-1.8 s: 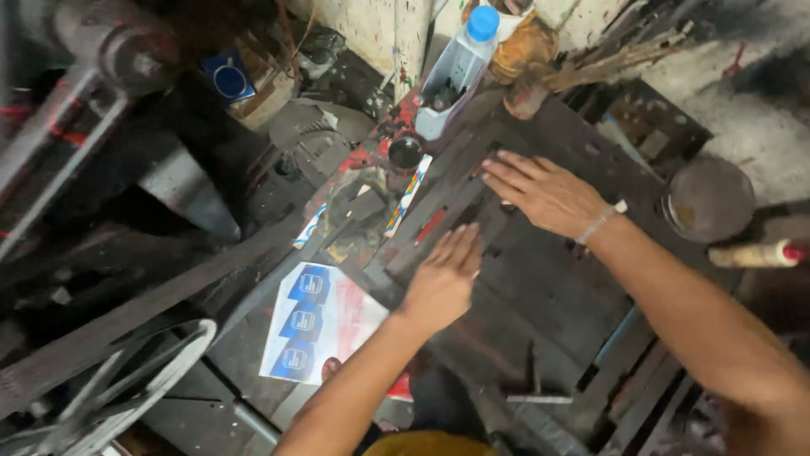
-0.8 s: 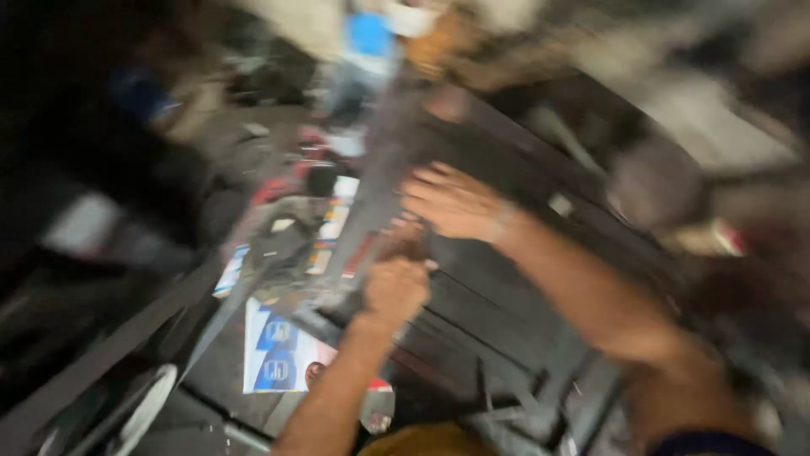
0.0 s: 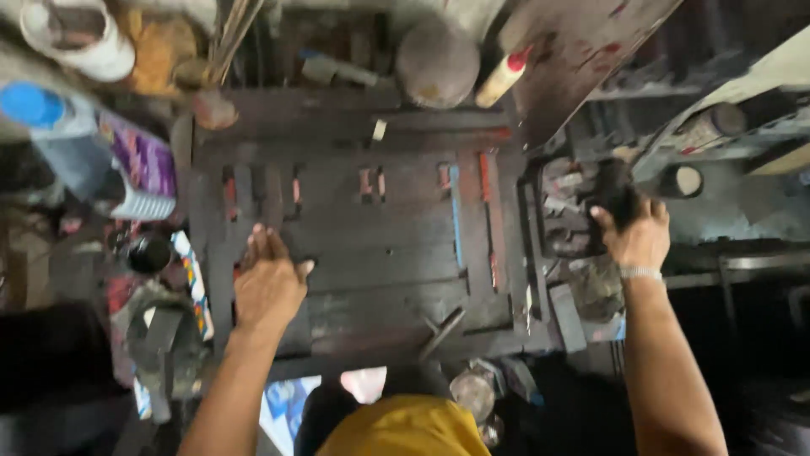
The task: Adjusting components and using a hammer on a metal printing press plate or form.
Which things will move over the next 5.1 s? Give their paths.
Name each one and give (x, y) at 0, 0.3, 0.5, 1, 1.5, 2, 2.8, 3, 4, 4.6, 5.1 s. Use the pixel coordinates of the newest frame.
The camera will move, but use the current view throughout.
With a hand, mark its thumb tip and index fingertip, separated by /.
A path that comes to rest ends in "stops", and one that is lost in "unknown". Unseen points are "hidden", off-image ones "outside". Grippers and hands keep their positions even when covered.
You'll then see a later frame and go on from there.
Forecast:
dark ink-stained rag: (614, 193) (660, 235) (543, 203) (157, 186) (206, 209) (265, 206) (330, 227) (324, 231) (367, 208) (509, 310) (451, 280)
left hand: (308, 267)/(267, 232) (306, 270)/(259, 233) (304, 269)/(253, 234) (287, 263)/(268, 246) (271, 265)/(233, 238) (286, 260)/(246, 236) (324, 245)/(315, 243) (333, 249)/(319, 244) (286, 273)/(253, 234) stops
right hand: (602, 211)/(633, 205) (672, 229)/(662, 216) (570, 218)/(564, 206) (214, 224)/(181, 221) (238, 208)/(211, 220) (244, 228)/(239, 208) (289, 227)/(299, 224) (284, 220)/(293, 226) (334, 190)/(333, 165) (504, 289)/(509, 280) (422, 266)/(427, 234)

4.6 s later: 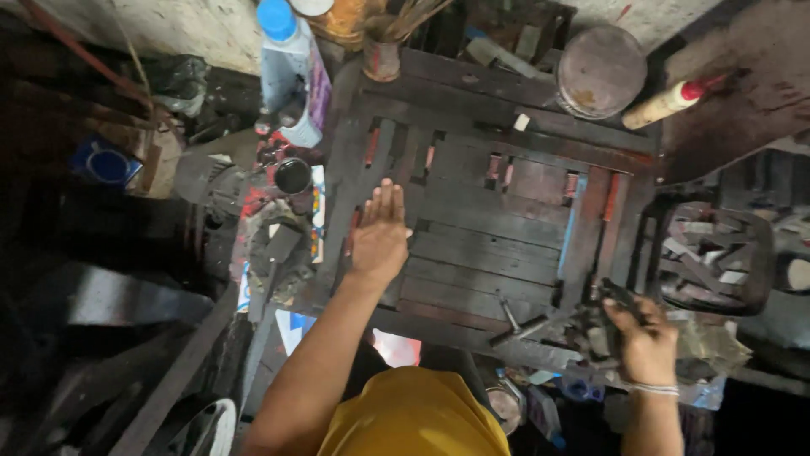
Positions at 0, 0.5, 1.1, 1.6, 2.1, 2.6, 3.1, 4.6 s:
metal T-handle key: (518, 331) (518, 331) (518, 331) (518, 331) (518, 331) (518, 331) (518, 331) (539, 270)
dark ink-stained rag: (604, 327) (559, 282) (560, 282) (560, 282) (542, 268) (582, 279) (568, 270) (443, 303)
left hand: (407, 231)/(392, 185) (405, 232)/(392, 187) (405, 228)/(393, 182) (402, 226)/(391, 182) (402, 227)/(388, 181) (404, 225)/(387, 183) (404, 231)/(399, 202) (441, 317)/(424, 283)
right hand: (613, 305)/(618, 298) (542, 261)/(555, 232) (568, 198)/(573, 162) (566, 198)/(572, 169) (536, 280)/(559, 248) (579, 264)/(585, 255) (562, 279)/(578, 273) (541, 277)/(551, 268)

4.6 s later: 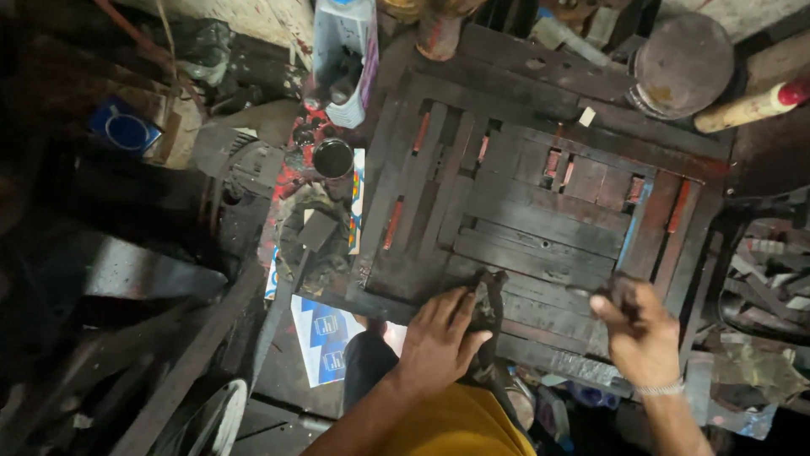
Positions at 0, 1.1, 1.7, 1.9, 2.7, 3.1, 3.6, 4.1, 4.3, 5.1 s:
metal T-handle key: (600, 294) (543, 248) (538, 233) (560, 218) (564, 249) (541, 267) (561, 239) stops
dark ink-stained rag: (485, 317) (468, 321) (468, 321) (468, 321) (475, 313) (475, 310) (471, 303) (488, 325) (486, 322) (462, 292)
left hand: (489, 335)/(472, 295) (481, 253)/(492, 227) (480, 246)/(491, 225) (479, 247)/(492, 224) (472, 364)/(468, 319) (458, 348)/(464, 312) (449, 329)/(450, 317) (470, 343)/(465, 314) (470, 333)/(462, 313) (446, 291)/(448, 290)
right hand: (601, 302)/(613, 294) (547, 246)/(564, 249) (524, 256)/(516, 246) (529, 230)/(530, 225) (564, 284)/(559, 253) (533, 269)/(556, 256) (532, 286)/(569, 253) (503, 321)/(502, 309) (506, 323)/(501, 314) (457, 309)/(459, 288)

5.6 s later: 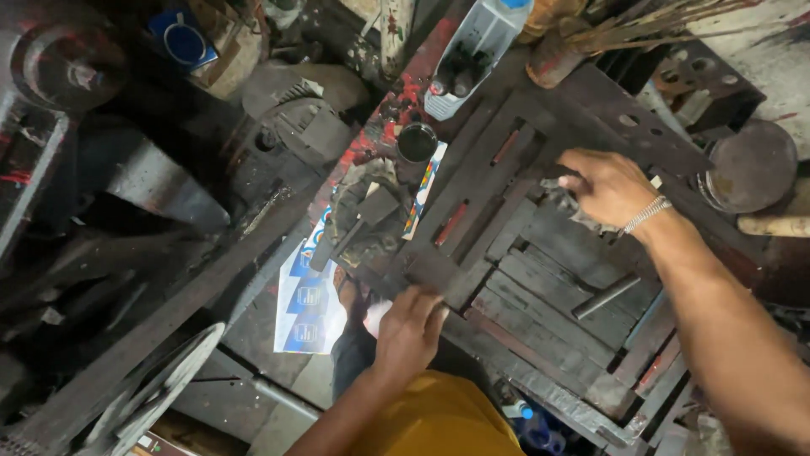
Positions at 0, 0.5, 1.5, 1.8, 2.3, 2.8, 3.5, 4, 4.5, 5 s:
dark ink-stained rag: (572, 203) (559, 181) (594, 170) (572, 176) (573, 210) (579, 170) (556, 177) (583, 210) (535, 207) (506, 216)
left hand: (444, 312)/(440, 297) (457, 331)/(460, 289) (461, 316)/(463, 286) (460, 317)/(460, 283) (457, 317)/(461, 285) (462, 317)/(465, 281) (459, 319)/(461, 283) (469, 334)/(470, 300) (470, 331)/(475, 316) (466, 326)/(465, 318)
right hand: (563, 181)/(565, 166) (563, 176)/(542, 159) (543, 162)/(533, 165) (522, 176)/(515, 169) (530, 218)/(534, 183) (555, 186)/(542, 154) (535, 176)/(537, 173) (544, 202)/(556, 190) (520, 188)/(524, 193) (513, 183)/(513, 186)

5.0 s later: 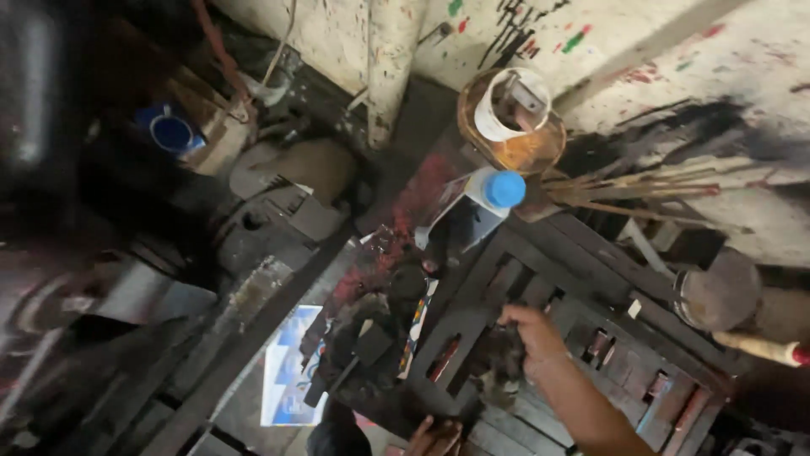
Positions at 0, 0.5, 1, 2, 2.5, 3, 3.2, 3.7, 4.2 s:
dark ink-stained rag: (501, 361) (547, 394) (600, 443) outside outside outside stops
left hand: (459, 443)/(458, 433) outside (377, 413)/(358, 381) outside unknown
right hand: (508, 318)/(508, 320) (526, 346)/(538, 320) (598, 376)/(614, 370) outside outside outside outside outside outside

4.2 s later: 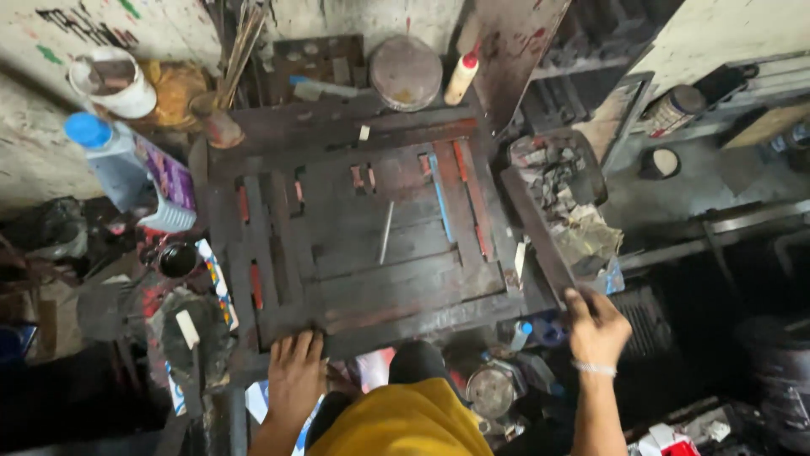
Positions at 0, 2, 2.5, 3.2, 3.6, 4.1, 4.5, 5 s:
metal T-handle key: (386, 232) (386, 232) (386, 232) (386, 232) (416, 227) (427, 371) (417, 349) (413, 347)
long dark spacer bar: (540, 238) outside outside hidden hidden hidden hidden hidden
right hand: (572, 291)/(574, 288) outside outside (391, 236)/(416, 217) (404, 222)/(410, 225) (431, 383)/(429, 392) (426, 341)/(425, 359) (429, 334)/(425, 355)

